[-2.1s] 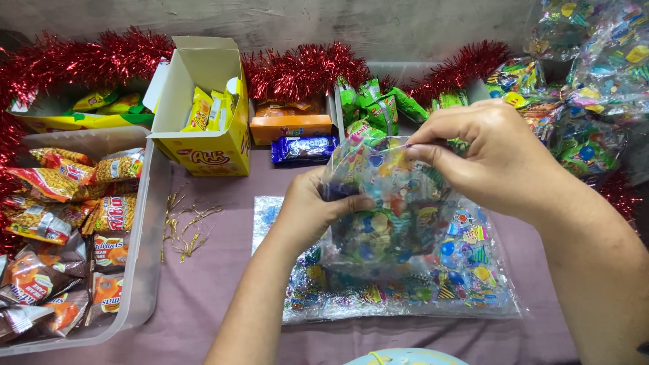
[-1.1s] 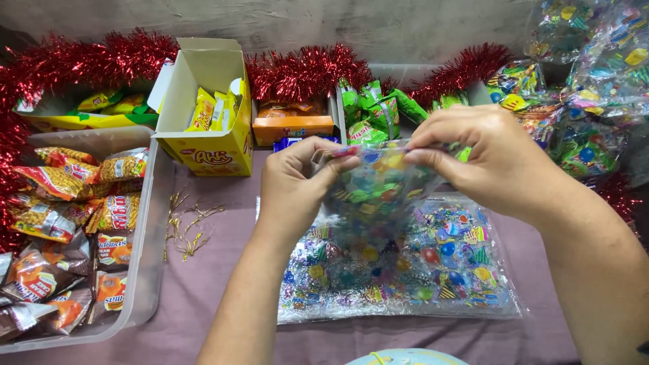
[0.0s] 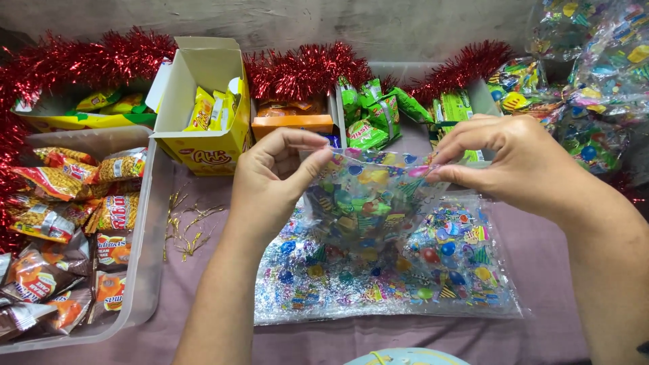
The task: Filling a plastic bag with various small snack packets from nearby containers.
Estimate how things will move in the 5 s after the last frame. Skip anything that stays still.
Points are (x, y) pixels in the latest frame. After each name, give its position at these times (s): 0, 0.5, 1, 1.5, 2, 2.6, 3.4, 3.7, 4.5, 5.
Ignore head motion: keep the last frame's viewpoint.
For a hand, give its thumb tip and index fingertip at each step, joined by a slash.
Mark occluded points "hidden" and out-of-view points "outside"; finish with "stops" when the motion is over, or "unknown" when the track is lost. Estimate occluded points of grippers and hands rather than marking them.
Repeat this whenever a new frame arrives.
clear balloon-print plastic bag: (370, 201) (374, 201) (377, 186) (371, 192) (367, 190) (365, 187) (371, 189) (375, 187) stops
small orange candy packet: hidden hidden hidden hidden hidden hidden (330, 76) (374, 92) hidden hidden
left hand: (330, 156)/(326, 146) (338, 167)/(323, 163) (340, 153)/(299, 164) (311, 115)/(317, 117) (325, 111)/(313, 120) (334, 108)/(311, 114) (321, 74)/(319, 62) (347, 92)/(363, 65) (380, 134)/(360, 140) (351, 149)/(341, 164)
right hand: (432, 179)/(430, 173) (426, 174)/(417, 164) (444, 157)/(458, 150) (400, 185)/(388, 169) (386, 183)/(379, 174) (383, 176)/(379, 170) (381, 184)/(377, 154) (378, 189)/(384, 150) (391, 188)/(398, 162) (409, 164)/(411, 160)

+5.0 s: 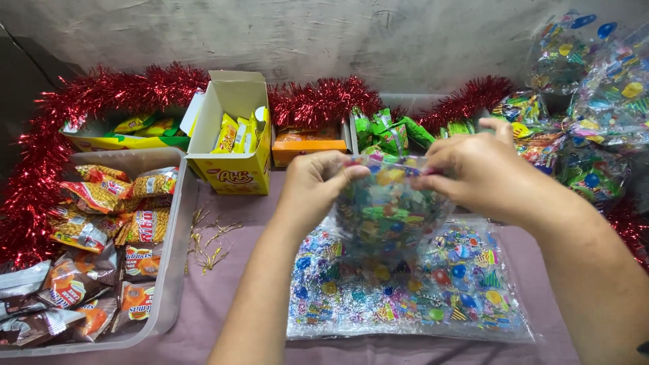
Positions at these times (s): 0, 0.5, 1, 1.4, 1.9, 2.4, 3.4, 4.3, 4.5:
clear balloon-print plastic bag: (388, 211) (348, 203) (319, 212) (301, 193) (294, 191) (292, 189) (301, 188) (309, 194) (309, 195)
yellow snack bar packet: hidden hidden hidden hidden hidden hidden (255, 100) (302, 180) (303, 189)
left hand: (366, 172)/(357, 184) (290, 165)/(297, 168) (277, 172)/(283, 178) (234, 104)/(250, 120) (245, 128)/(253, 120) (260, 141)/(256, 142) (249, 91)/(220, 78) (299, 183)/(302, 178) (300, 181)/(299, 182)
right hand: (419, 187)/(421, 183) (405, 176)/(420, 180) (341, 202)/(339, 190) (327, 168)/(320, 165) (318, 176)/(310, 175) (316, 176)/(307, 172) (325, 180)/(322, 158) (322, 184)/(325, 179) (316, 186)/(324, 179)

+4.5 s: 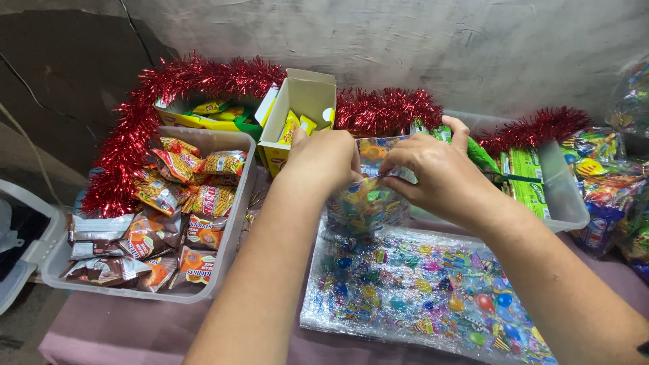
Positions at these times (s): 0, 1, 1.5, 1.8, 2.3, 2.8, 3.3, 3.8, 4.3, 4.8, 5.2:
clear balloon-print plastic bag: (368, 195) (366, 192) (366, 186) (353, 199) (324, 193) (317, 186) (317, 181) (316, 178) (316, 178) (321, 186) (326, 196)
green and yellow snack packet: (231, 114) (231, 114) (231, 114) (231, 114) (231, 114) (231, 114) (231, 114) (231, 106) (231, 98) (231, 87) (253, 89)
left hand: (359, 180)/(358, 181) (361, 177)/(341, 171) (335, 146)/(330, 145) (322, 165)/(312, 166) (308, 150)/(307, 161) (241, 117)/(242, 123) (241, 123)/(237, 135) (250, 120)/(240, 121) (248, 116)/(243, 112) (236, 92)/(222, 80) (246, 86)/(194, 57)
right hand: (377, 187)/(384, 182) (390, 177)/(392, 164) (422, 149)/(429, 143) (411, 171)/(408, 161) (344, 198)/(333, 178) (328, 205)/(339, 196) (322, 198)/(339, 194) (323, 191)/(342, 190) (326, 188)/(342, 189) (340, 199)/(340, 188) (350, 206)/(353, 191)

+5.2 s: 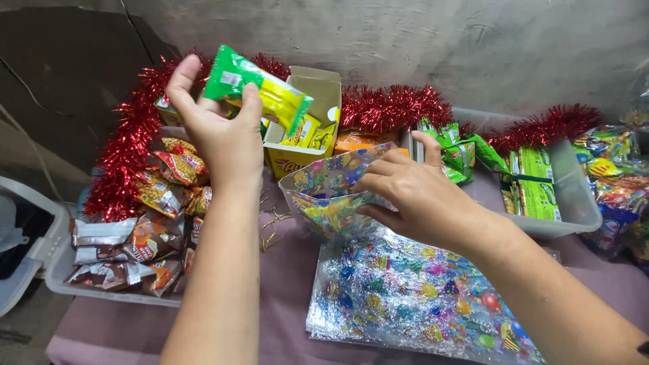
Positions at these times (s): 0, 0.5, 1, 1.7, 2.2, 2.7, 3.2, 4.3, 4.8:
clear balloon-print plastic bag: (333, 200) (349, 209) (354, 210) (345, 207) (349, 205) (375, 210) (395, 235) (379, 221) (356, 221)
green and yellow snack packet: (258, 91) (346, 156) (366, 170) hidden hidden hidden hidden hidden hidden
left hand: (251, 88)/(197, 60) (351, 162)/(343, 122) (361, 184)/(361, 175) (366, 161)/(343, 121) (344, 217)/(326, 160) (341, 172)/(358, 154) (373, 217)/(372, 199) (349, 206)/(343, 201) (267, 211)/(281, 194)
right hand: (358, 210)/(360, 195) (371, 199)/(368, 191) (374, 192)/(375, 192) (371, 197)/(359, 182) (378, 201)/(374, 192) (425, 186)/(428, 173) (430, 223)/(442, 222) (418, 207)/(416, 205) (407, 210)/(390, 218)

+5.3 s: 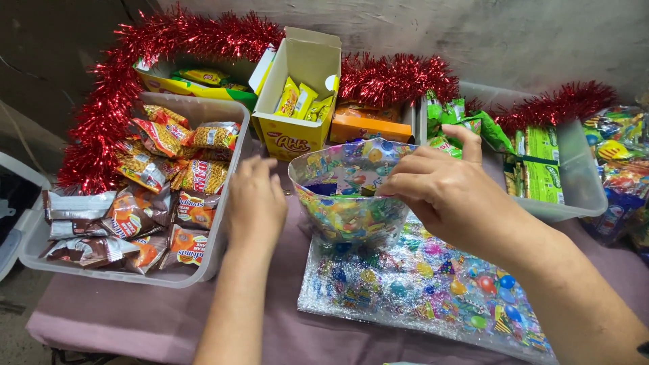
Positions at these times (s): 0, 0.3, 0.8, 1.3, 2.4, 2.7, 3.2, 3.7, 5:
clear balloon-print plastic bag: (350, 198) (344, 198) (346, 197) (349, 195) (360, 201) (360, 204) (361, 206) (363, 208) (353, 194)
orange and red Ritut snack packet: (216, 136) (216, 136) (224, 134) (257, 75) (365, 168) (371, 170) (369, 173) (372, 180) (358, 181)
left hand: (272, 178)/(273, 163) (206, 158)/(199, 138) (220, 129)/(219, 120) (265, 97)/(231, 87) (351, 162)/(370, 151) (370, 164)/(386, 149) (371, 184)/(371, 156) (371, 176)/(374, 166) (199, 250)/(171, 232)
right hand: (402, 188)/(384, 200) (380, 209)/(379, 198) (376, 215)/(377, 208) (382, 205)/(379, 197) (383, 206)/(384, 195) (380, 203)/(387, 191) (381, 204)/(385, 198) (378, 205)/(382, 201) (378, 209)/(386, 203)

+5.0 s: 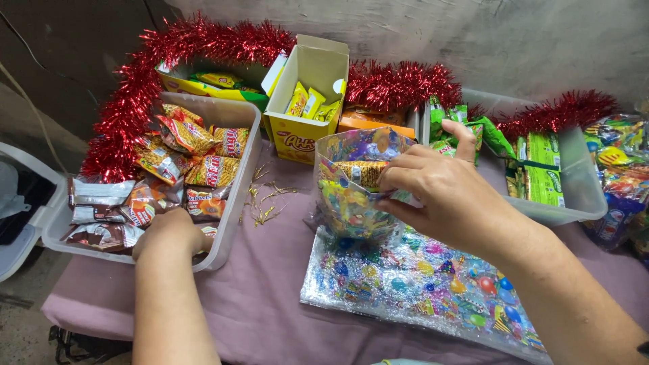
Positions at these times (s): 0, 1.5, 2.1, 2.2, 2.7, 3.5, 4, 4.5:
clear balloon-print plastic bag: (357, 191) (361, 197) (363, 197) (361, 197) (357, 194) (442, 222) (456, 249) (457, 254)
orange and red Ritut snack packet: (361, 175) hidden (370, 165) (367, 165) (359, 168) (467, 188) (474, 219) hidden
brown and orange snack packet: (205, 238) (365, 161) (356, 176) (354, 175) (346, 182) hidden hidden hidden
left hand: (208, 245)/(183, 229) (363, 158)/(376, 140) (342, 170)/(336, 155) (314, 168)/(338, 138) (366, 209)/(337, 156) (455, 214)/(442, 173) (465, 242)/(443, 211) (450, 206)/(446, 206)
right hand: (380, 206)/(388, 200) (375, 205)/(385, 202) (371, 209)/(381, 202) (372, 214)/(376, 197) (361, 211)/(361, 198) (457, 201)/(457, 180) (501, 248)/(507, 234) (515, 237)/(522, 234)

